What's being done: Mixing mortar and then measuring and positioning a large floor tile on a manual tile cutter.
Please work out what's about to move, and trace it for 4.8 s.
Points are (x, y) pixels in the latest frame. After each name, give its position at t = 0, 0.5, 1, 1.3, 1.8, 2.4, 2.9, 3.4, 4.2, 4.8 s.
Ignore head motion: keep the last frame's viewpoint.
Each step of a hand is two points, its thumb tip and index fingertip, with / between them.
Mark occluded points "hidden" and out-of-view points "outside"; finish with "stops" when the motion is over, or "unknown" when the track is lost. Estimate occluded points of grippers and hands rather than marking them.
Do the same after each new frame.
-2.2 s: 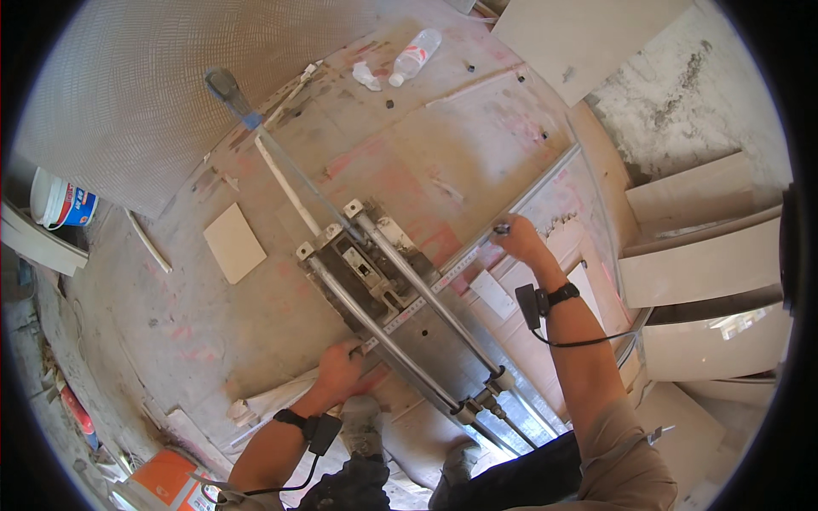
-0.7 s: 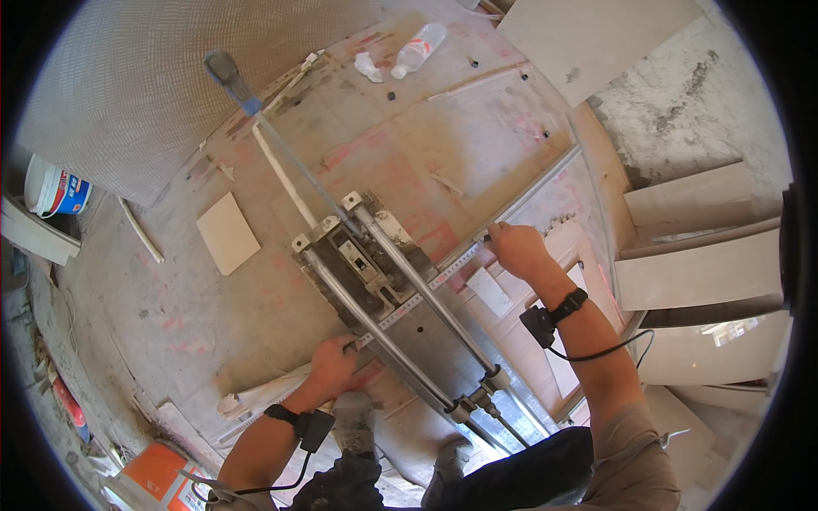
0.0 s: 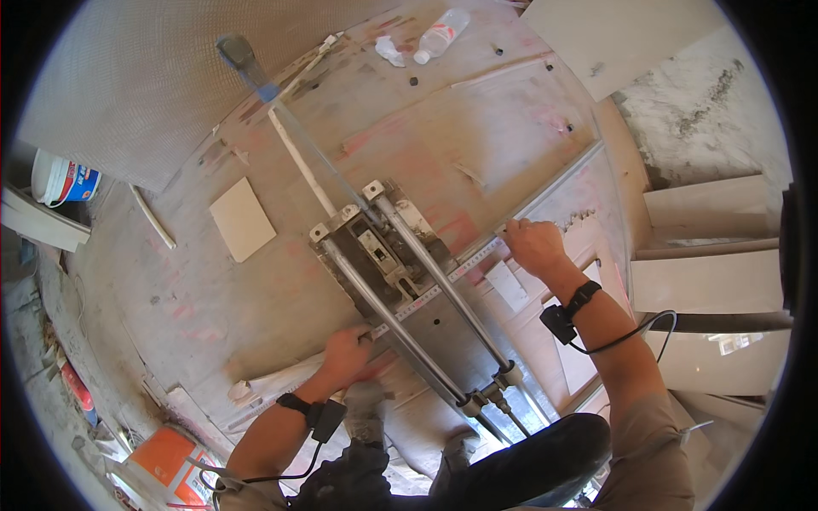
long steel ruler: (417, 304) (412, 307) (412, 306) (416, 303) (413, 304) (413, 304) (414, 302) (413, 332) (385, 394) (415, 409)
left hand: (371, 338)/(372, 331) (369, 336)/(372, 331) (368, 338)/(371, 332) (371, 336)/(373, 331) (368, 333)/(373, 330) (369, 332)/(373, 329) (369, 333)/(372, 328) (358, 361)/(357, 361) (365, 415)/(359, 420) (408, 433)/(408, 430)
right hand: (503, 236)/(515, 231) (507, 236)/(514, 233) (503, 235)/(513, 234) (503, 233)/(513, 231) (507, 240)/(508, 233) (507, 235)/(511, 233) (506, 230)/(515, 228) (621, 355)/(625, 364) (563, 418)/(565, 406) (562, 408)/(567, 397)

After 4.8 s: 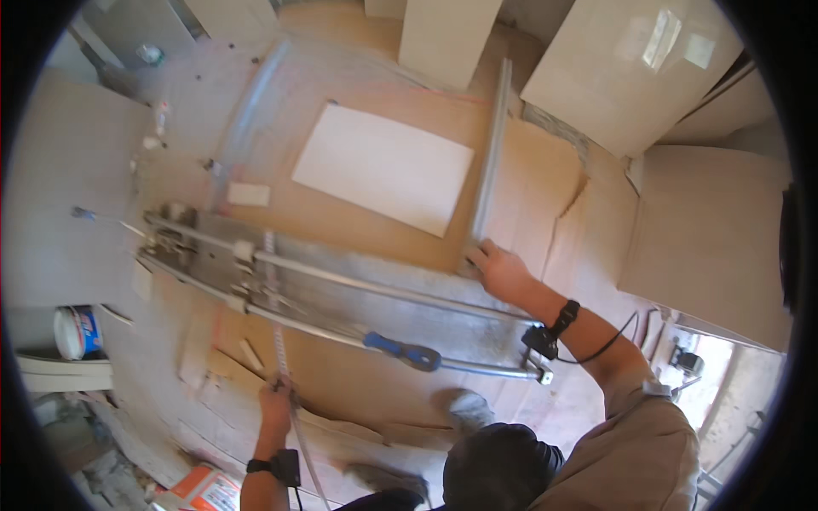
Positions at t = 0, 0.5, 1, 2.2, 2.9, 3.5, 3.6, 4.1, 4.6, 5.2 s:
long steel ruler: (280, 347) (317, 347) (377, 349) (444, 327) (453, 325) (450, 328) (449, 328) (459, 300) stops
small metal guide stop with knob: (470, 259) (472, 254) (477, 243) (492, 205) (489, 209) (488, 211) (488, 210) (488, 209) (485, 215) (484, 216)
left hand: (286, 374)/(290, 373) (308, 394)/(313, 392) (355, 392)/(357, 389) (425, 374)/(427, 373) (438, 359)/(441, 360) stops
right hand: (474, 268)/(471, 252) (481, 248)/(482, 249) (480, 249)/(481, 245) (494, 212)/(488, 194) (489, 213)/(485, 200) (491, 213)/(487, 201) (490, 214)/(486, 201) (490, 215)/(486, 202) (489, 219)/(485, 207) (488, 220)/(483, 208)

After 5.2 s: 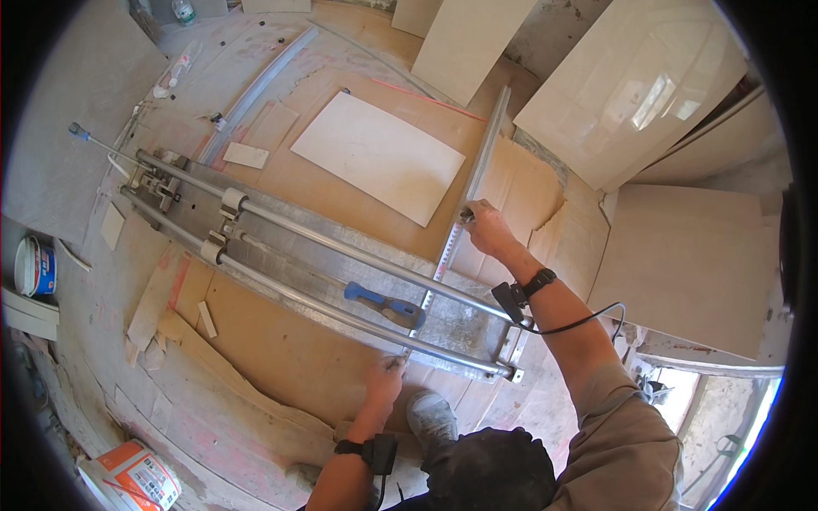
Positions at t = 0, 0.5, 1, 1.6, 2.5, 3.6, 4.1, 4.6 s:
right hand: (468, 220)/(465, 209) (470, 220)/(465, 210) (469, 221)/(465, 210) (473, 217)/(467, 208) (467, 215)/(466, 209) (468, 218)/(472, 207) (463, 207)/(470, 202) (464, 203)/(474, 203)

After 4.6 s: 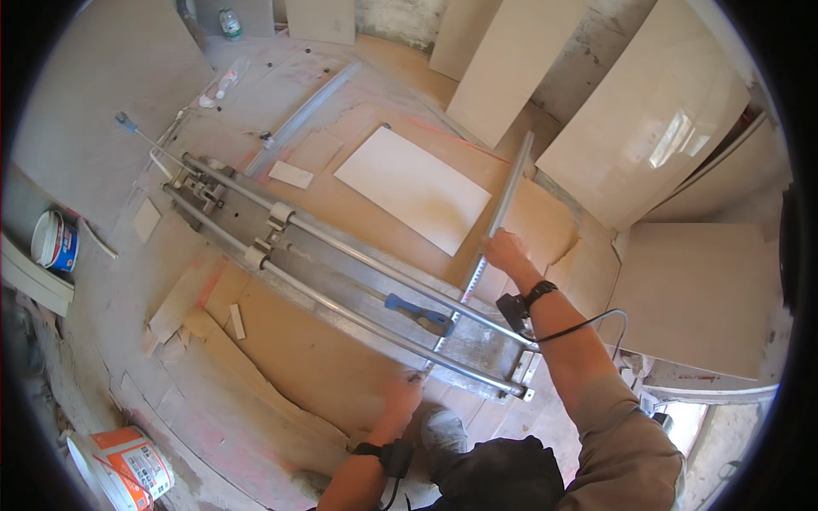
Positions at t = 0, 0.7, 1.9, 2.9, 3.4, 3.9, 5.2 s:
long steel ruler: (450, 326) (437, 342) hidden outside stops
tile cutter's blue-handled sliding lever: (419, 314) (419, 314) (419, 304) (610, 393) stops
large beige floor tile: (100, 109) (100, 109) (100, 109) (100, 109) (100, 109) (100, 109) (89, 67)
left hand: (420, 371)/(421, 376) (420, 371)/(420, 377) outside outside unknown
right hand: (487, 235)/(496, 236) (488, 245)/(489, 245) (434, 299)/(449, 285) (651, 406)/(652, 404) (510, 470)/(517, 462) (179, 249)/(197, 258) unknown

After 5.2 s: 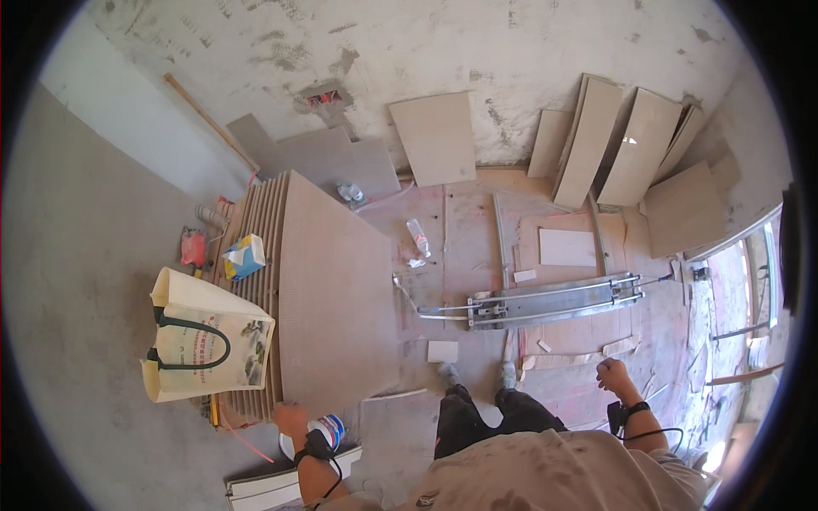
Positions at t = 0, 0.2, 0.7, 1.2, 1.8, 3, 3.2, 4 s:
large beige floor tile: (335, 294) (345, 292) (373, 285) (390, 288) (370, 301) (392, 297) (391, 291) (409, 311)
left hand: (295, 403)/(284, 403) (311, 403)/(306, 406) (365, 405)/(356, 405) (391, 406)/(384, 406) (357, 410)/(355, 405) (348, 423)/(344, 405) (354, 424)/(351, 408) (396, 472)/(383, 451)
right hand: (600, 364)/(599, 369) (599, 371)/(596, 375) (576, 363)/(572, 367) (524, 428)/(521, 429) (510, 321)/(510, 328) (345, 150)/(355, 153) (332, 140)/(344, 143) (324, 147)/(341, 163)

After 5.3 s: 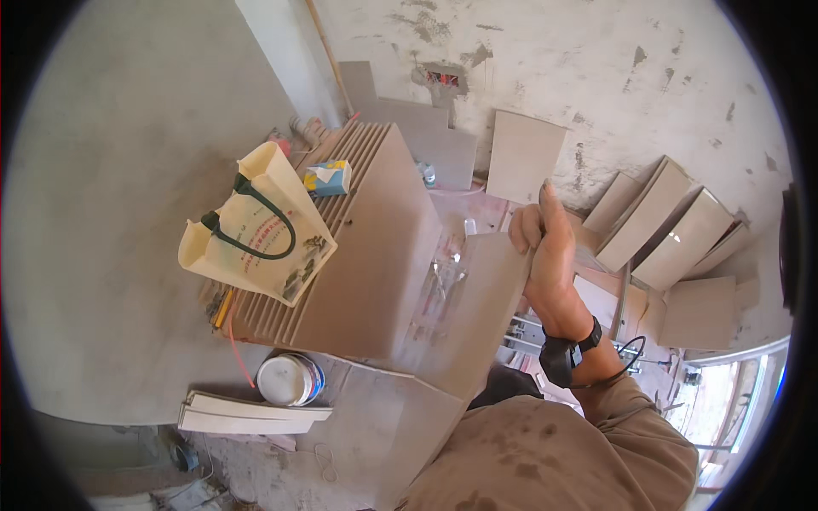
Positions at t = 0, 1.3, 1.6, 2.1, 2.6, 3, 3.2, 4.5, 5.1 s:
large beige floor tile: (428, 364) (586, 443) (607, 430) (609, 428) (600, 438) (598, 440) (596, 440) (569, 453) (597, 443)
left hand: (384, 484)/(388, 488) outside outside outside outside outside outside outside (632, 501)/(630, 501)
right hand: (549, 184)/(546, 238) (622, 322)/(626, 345) (654, 298)/(654, 323) (679, 312)/(673, 335) (679, 318)/(672, 340) (684, 325)/(677, 347) (683, 331)/(677, 350) (617, 472)/(618, 468) (630, 474)/(628, 467)

